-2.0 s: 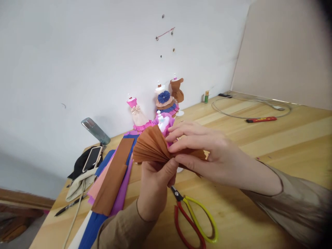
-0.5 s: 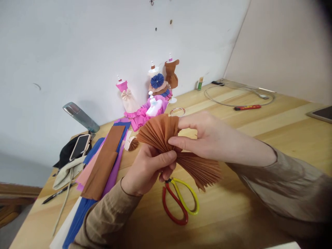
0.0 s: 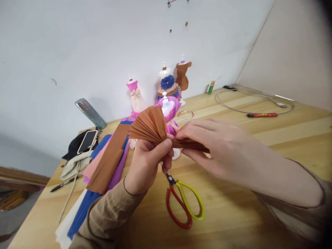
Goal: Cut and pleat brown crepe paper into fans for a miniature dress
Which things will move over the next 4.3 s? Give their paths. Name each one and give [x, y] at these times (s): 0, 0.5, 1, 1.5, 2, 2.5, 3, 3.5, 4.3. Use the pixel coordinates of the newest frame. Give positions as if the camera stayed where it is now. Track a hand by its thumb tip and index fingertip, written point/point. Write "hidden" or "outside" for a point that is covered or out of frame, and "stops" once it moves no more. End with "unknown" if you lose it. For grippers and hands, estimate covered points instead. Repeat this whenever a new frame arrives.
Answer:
pleated brown crepe paper fan: [166, 136] [165, 136] [168, 150] [158, 173] [140, 166] [157, 177] [173, 184] [171, 180] [173, 182]
red and yellow scissors: [180, 195] [180, 195] [180, 195] [180, 195] [175, 194] [208, 164] [213, 155] stops
left hand: [174, 139]/[174, 148] [184, 147]/[175, 152] [176, 157]/[174, 156] [163, 181]/[164, 175] [142, 167]/[142, 164] [156, 179]/[158, 174] [178, 192]/[175, 190] [174, 184]/[173, 185] [175, 187]/[173, 186]
right hand: [185, 147]/[175, 144] [185, 145]/[177, 148] [179, 149]/[184, 153] [168, 179]/[165, 178] [175, 197]/[174, 191] [206, 170]/[202, 166] [170, 182]/[179, 181] [171, 179]/[178, 181] [174, 182]/[177, 180]

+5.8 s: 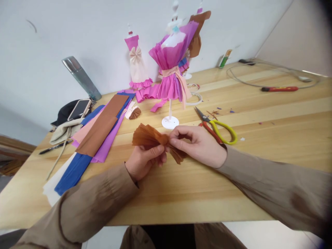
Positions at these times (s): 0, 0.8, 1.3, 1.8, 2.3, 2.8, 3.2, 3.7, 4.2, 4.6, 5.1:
pleated brown crepe paper fan: [162, 140] [162, 145] [158, 147] [160, 149] stops
left hand: [166, 146]/[166, 145] [151, 151]/[159, 143] [152, 145]/[156, 140] [155, 148]/[156, 147] [157, 147]/[156, 149] [157, 147]/[155, 151] [157, 148]/[157, 151] [156, 149]/[155, 154] stops
right hand: [169, 140]/[173, 146] [175, 132]/[172, 134] [164, 159]/[162, 144] [164, 157]/[164, 145] [166, 149]/[165, 149] [166, 150]/[165, 148] [167, 150]/[167, 150] [167, 148]/[169, 152] [167, 149]/[166, 149] [167, 150]/[169, 151] [168, 150]/[171, 153]

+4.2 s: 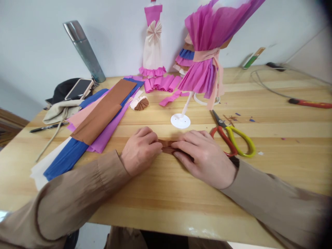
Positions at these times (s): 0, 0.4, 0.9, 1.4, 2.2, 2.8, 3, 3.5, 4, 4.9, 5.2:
pleated brown crepe paper fan: [167, 147] [168, 147] [168, 147] [167, 145] [167, 145] [167, 146] [167, 146] [164, 144] [167, 139] [174, 143] [172, 140]
left hand: [162, 147]/[159, 151] [164, 147]/[161, 151] [163, 148]/[159, 152] [162, 147]/[157, 149] [160, 145]/[159, 147] [160, 145]/[159, 148] [161, 145]/[158, 150] [172, 159]/[164, 130] [159, 143]/[159, 142] [158, 145]/[161, 148] [156, 139]/[158, 143]
right hand: [175, 150]/[173, 149] [174, 150]/[175, 152] [175, 151]/[178, 154] [177, 149]/[179, 152] [178, 146]/[177, 149] [176, 146]/[177, 150] [178, 146]/[179, 152] [181, 143]/[179, 148] [180, 142]/[179, 146] [185, 140]/[183, 132] [190, 134]/[187, 130]

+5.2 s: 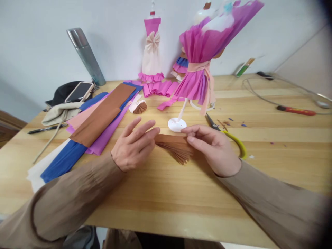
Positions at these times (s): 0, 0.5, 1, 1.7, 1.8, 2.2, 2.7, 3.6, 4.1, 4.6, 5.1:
pleated brown crepe paper fan: [169, 143] [166, 148] [164, 151] [165, 152] [165, 151] [166, 152] [178, 163] [175, 163] [173, 161] [170, 156] [170, 155]
left hand: [153, 142]/[155, 146] [158, 147]/[159, 150] [158, 149]/[156, 152] [167, 164]/[164, 152] [162, 154]/[161, 152] [161, 152]/[163, 154] [163, 157]/[165, 162] [166, 159]/[169, 162] [165, 159]/[168, 160] [163, 152]/[168, 156] [162, 150]/[168, 153]
right hand: [186, 137]/[183, 133] [167, 159]/[166, 143] [171, 151]/[170, 152] [172, 151]/[171, 156] [171, 151]/[171, 156] [171, 152]/[170, 157] [177, 144]/[171, 149] [179, 156]/[176, 161] [174, 163]/[173, 160] [176, 157]/[171, 157] [174, 154]/[171, 155]

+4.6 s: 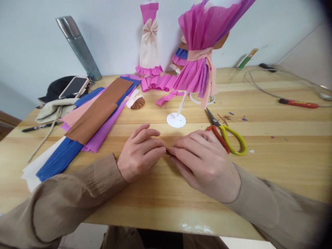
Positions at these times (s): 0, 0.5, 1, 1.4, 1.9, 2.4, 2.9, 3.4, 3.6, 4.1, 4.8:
pleated brown crepe paper fan: [168, 152] [168, 152] [170, 149] [169, 149] [169, 147] [169, 147] [168, 145] stops
left hand: [161, 149]/[166, 153] [160, 147]/[166, 150] [162, 145]/[163, 148] [161, 145]/[161, 148] [158, 144]/[160, 148] [157, 143]/[159, 147] [156, 141]/[158, 146] [155, 139]/[159, 143] stops
right hand: [174, 153]/[170, 154] [172, 150]/[169, 151] [180, 136]/[171, 139] [179, 140]/[172, 143] [187, 143]/[179, 147] [182, 143]/[184, 149] [180, 144]/[172, 137] [187, 138]/[184, 135] [185, 139]/[178, 137] [185, 136]/[182, 138] [187, 138]/[178, 134]

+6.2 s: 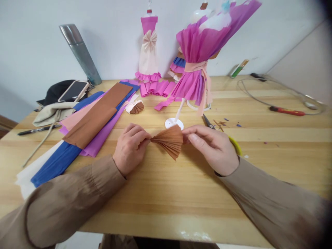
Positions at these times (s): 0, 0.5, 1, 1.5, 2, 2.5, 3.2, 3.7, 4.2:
pleated brown crepe paper fan: [167, 140] [170, 146] [171, 146] [169, 142] [166, 135] [164, 123] [163, 123] [155, 136] [157, 136]
left hand: [150, 137]/[152, 140] [154, 144]/[158, 149] [155, 146]/[159, 150] [154, 143]/[157, 148] [152, 137]/[154, 142] [150, 129]/[149, 135] [150, 134]/[150, 142] [151, 140]/[149, 146] [157, 157]/[154, 157]
right hand: [187, 135]/[182, 136] [181, 139]/[189, 149] [182, 136]/[188, 148] [178, 144]/[188, 149] [185, 134]/[185, 132] [160, 145]/[153, 133] [155, 138]/[147, 133] [166, 134]/[159, 131] [163, 133]/[164, 129]

